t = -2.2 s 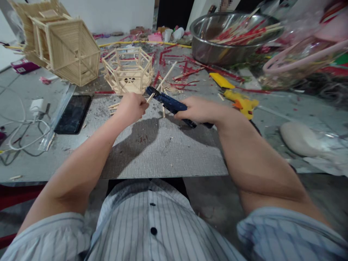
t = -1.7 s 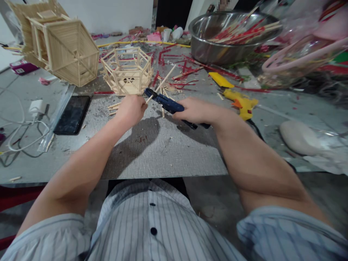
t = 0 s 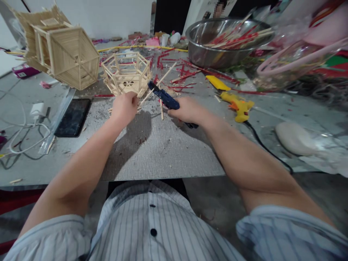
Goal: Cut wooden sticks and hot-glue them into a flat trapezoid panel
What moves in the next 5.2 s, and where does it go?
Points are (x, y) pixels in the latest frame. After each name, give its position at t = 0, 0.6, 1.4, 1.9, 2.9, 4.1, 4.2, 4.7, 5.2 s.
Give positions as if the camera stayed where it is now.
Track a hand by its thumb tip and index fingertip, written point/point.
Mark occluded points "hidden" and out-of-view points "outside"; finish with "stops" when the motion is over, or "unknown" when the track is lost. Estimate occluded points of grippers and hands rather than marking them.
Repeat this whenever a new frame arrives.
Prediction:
blue cutting pliers: (169, 101) (165, 101) (166, 99) (165, 99) (213, 56) (223, 57) (225, 55) (224, 53) (210, 59)
long wooden stick: (158, 84) (159, 76) (163, 70) (163, 70) (164, 63) (168, 92) (168, 91) (169, 93) (170, 100)
left hand: (136, 100)/(138, 102) (140, 97)/(144, 100) (143, 90)/(145, 99) (148, 85)/(143, 100) (145, 89)/(144, 100) (150, 104)/(143, 110) (148, 102)/(142, 109) (151, 106)/(146, 113) (151, 98)/(149, 106)
right hand: (167, 113)/(169, 114) (165, 114)/(165, 114) (166, 111)/(165, 108) (167, 111)/(166, 111) (181, 80)/(186, 83) (177, 79)/(176, 77) (176, 80)/(173, 79) (181, 80)/(185, 77) (176, 85)/(183, 83)

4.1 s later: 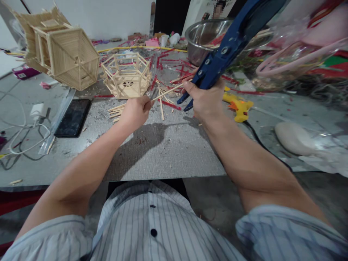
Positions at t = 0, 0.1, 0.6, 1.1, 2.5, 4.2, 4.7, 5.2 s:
blue cutting pliers: (222, 58) (223, 56) (223, 54) (209, 60) (173, 78) (177, 75) (167, 93) (162, 96)
long wooden stick: (168, 92) (167, 92) (169, 94) (170, 100) hidden hidden hidden hidden
bunch of short wooden sticks: hidden hidden hidden (150, 94) (156, 114) hidden (143, 94) (142, 98)
left hand: (149, 104)/(143, 111) (148, 103)/(141, 110) (150, 106)/(146, 114) (150, 99)/(149, 106) (162, 112)/(160, 111) unknown
right hand: (176, 80)/(175, 78) (175, 81)/(172, 79) (181, 81)/(184, 77) (176, 85)/(182, 84) (157, 104)/(162, 100) (162, 98)/(168, 97) (169, 105)/(167, 90) (167, 107)/(164, 91)

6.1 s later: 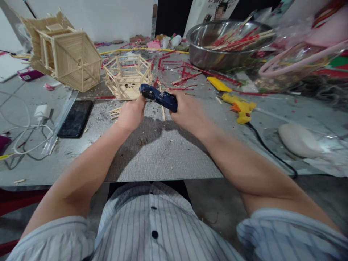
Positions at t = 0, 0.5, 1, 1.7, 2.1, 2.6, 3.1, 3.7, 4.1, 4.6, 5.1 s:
blue cutting pliers: (163, 99) (164, 100) (170, 94) (166, 98) stops
left hand: (139, 106)/(141, 99) (141, 106)/(143, 101) (145, 106)/(148, 110) (151, 107)/(151, 110) (143, 102)/(146, 103) (140, 102)/(143, 97) (139, 103)/(145, 96) (141, 103)/(145, 97) (145, 104)/(147, 107) (149, 106)/(146, 111) (152, 106)/(147, 113)

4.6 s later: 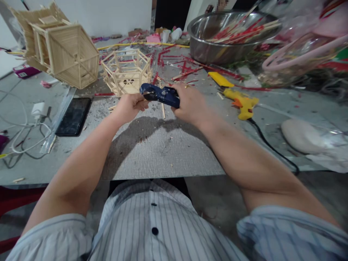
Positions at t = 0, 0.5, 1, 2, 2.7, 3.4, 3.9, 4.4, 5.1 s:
blue cutting pliers: (164, 95) (164, 95) (165, 95) (165, 96) (169, 89) (167, 93) (166, 98) stops
bunch of short wooden sticks: hidden hidden hidden hidden (147, 99) (149, 105) stops
left hand: (148, 102)/(144, 108) (151, 103)/(146, 110) (149, 104)/(147, 111) (150, 104)/(146, 110) (153, 99)/(149, 103) (152, 108)/(150, 109) (153, 108)/(150, 111) unknown
right hand: (169, 106)/(165, 89) (169, 106)/(164, 89) (172, 107)/(163, 90) (171, 108)/(162, 90) (173, 104)/(166, 86) (174, 106)/(165, 88) (176, 109)/(165, 92) (174, 108)/(165, 91) (175, 106)/(171, 97)

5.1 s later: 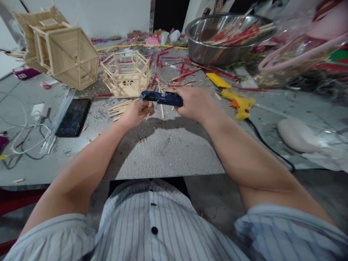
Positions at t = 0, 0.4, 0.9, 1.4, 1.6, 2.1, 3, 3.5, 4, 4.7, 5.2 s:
blue cutting pliers: (166, 98) (181, 78) (160, 95) (158, 103) (164, 100) (171, 89) (168, 88) (197, 60) (196, 68) (183, 67) (176, 88)
long wooden stick: (162, 109) (162, 109) (162, 109) (160, 105) (160, 104) (158, 99) (160, 114) (175, 80) (171, 81) (161, 77) (151, 75)
bunch of short wooden sticks: (149, 107) (143, 101) (144, 110) (143, 113) (144, 112) (147, 110) (158, 121) (161, 114) (163, 114) (153, 105) (148, 103)
left hand: (151, 110)/(151, 113) (146, 106)/(143, 109) (151, 106)/(145, 108) (149, 109)/(144, 109) (148, 109)/(145, 109) (149, 105)/(149, 106) (161, 119)/(161, 120) (164, 116)/(164, 117) (166, 120)/(163, 118) (153, 110)/(151, 115) (147, 108)/(144, 113)
right hand: (174, 107)/(170, 98) (178, 95)/(177, 91) (162, 110)/(165, 102) (169, 114)/(166, 110) (172, 112)/(170, 109) (170, 111)/(171, 105) (165, 107)/(169, 104) (166, 93)/(169, 92) (164, 97)/(168, 94) (174, 93)/(177, 79) (181, 102)/(176, 84)

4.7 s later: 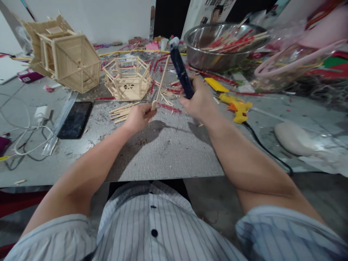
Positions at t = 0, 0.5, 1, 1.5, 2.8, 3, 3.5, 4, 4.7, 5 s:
blue cutting pliers: (182, 73) (176, 92) (164, 99) (161, 100) (161, 101) (161, 101) (162, 103) (165, 101) stops
long wooden stick: (162, 83) (154, 81) (150, 75) (161, 77) (161, 75) (161, 75) (158, 81) (162, 79) (162, 76) (162, 74)
bunch of short wooden sticks: (153, 108) (148, 106) (141, 100) hidden hidden hidden (144, 104) (145, 105) hidden hidden
left hand: (153, 113)/(151, 118) (148, 111)/(145, 116) (138, 104)/(139, 109) (139, 105)/(141, 104) (138, 107)/(139, 106) (139, 107)/(140, 107) (141, 107)/(141, 112) (144, 105)/(144, 103) (143, 96)/(147, 104) (145, 95)/(147, 103)
right hand: (174, 97)/(176, 84) (181, 106)/(175, 89) (170, 113)/(166, 95) (172, 113)/(169, 94) (166, 112)/(167, 104) (169, 113)/(169, 105) (166, 112)/(168, 109) (168, 113)/(169, 112) (165, 112)/(164, 110) (165, 112)/(166, 108)

